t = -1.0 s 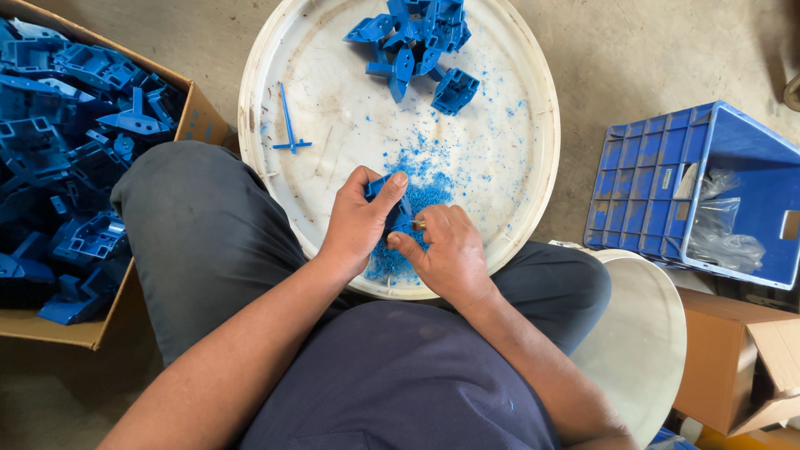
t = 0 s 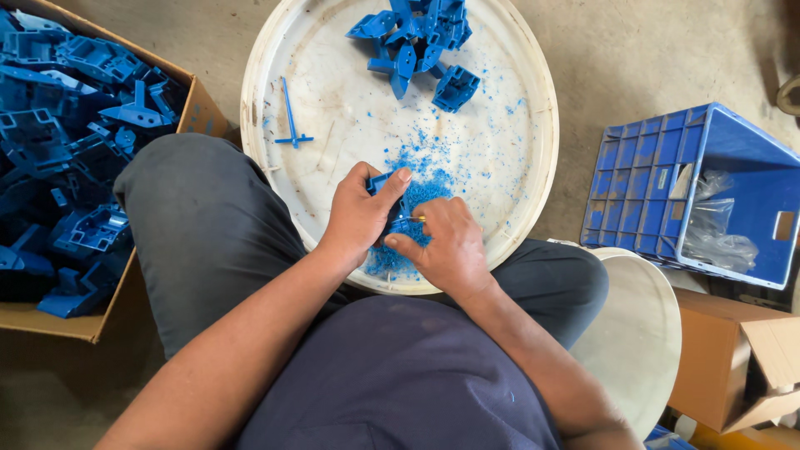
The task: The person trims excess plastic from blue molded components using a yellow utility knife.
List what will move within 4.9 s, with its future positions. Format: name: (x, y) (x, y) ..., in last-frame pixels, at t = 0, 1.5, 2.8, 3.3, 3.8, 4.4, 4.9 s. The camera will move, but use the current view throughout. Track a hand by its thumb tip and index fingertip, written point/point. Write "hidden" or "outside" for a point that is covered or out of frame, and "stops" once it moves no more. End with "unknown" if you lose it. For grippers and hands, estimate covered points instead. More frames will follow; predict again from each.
blue molded plastic component: (392, 201) (403, 215) (396, 224) stops
yellow utility knife: (419, 219) (422, 235) (414, 224) (413, 227) (411, 230) (411, 232) (411, 245)
left hand: (407, 171)/(390, 189) (419, 180)/(403, 193) (411, 185)/(403, 194) stops
right hand: (386, 242)/(416, 218) (388, 250)/(425, 242) (376, 264)/(413, 229) (374, 260)/(412, 230) (376, 256)/(414, 235) (375, 255)/(414, 237) (377, 252)/(412, 250)

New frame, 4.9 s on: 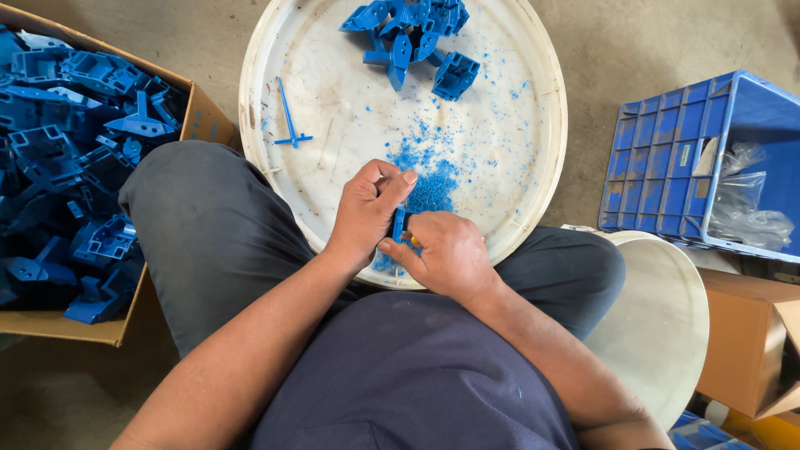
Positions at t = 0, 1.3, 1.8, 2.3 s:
yellow utility knife: (414, 240) (422, 234) (438, 208) (431, 212)
left hand: (411, 176)/(403, 187) (396, 170)/(392, 186) (399, 175)/(404, 197) (396, 178)/(406, 199)
right hand: (380, 249)/(415, 245) (392, 238)/(418, 237) (416, 206)/(421, 203) (392, 241)/(427, 214)

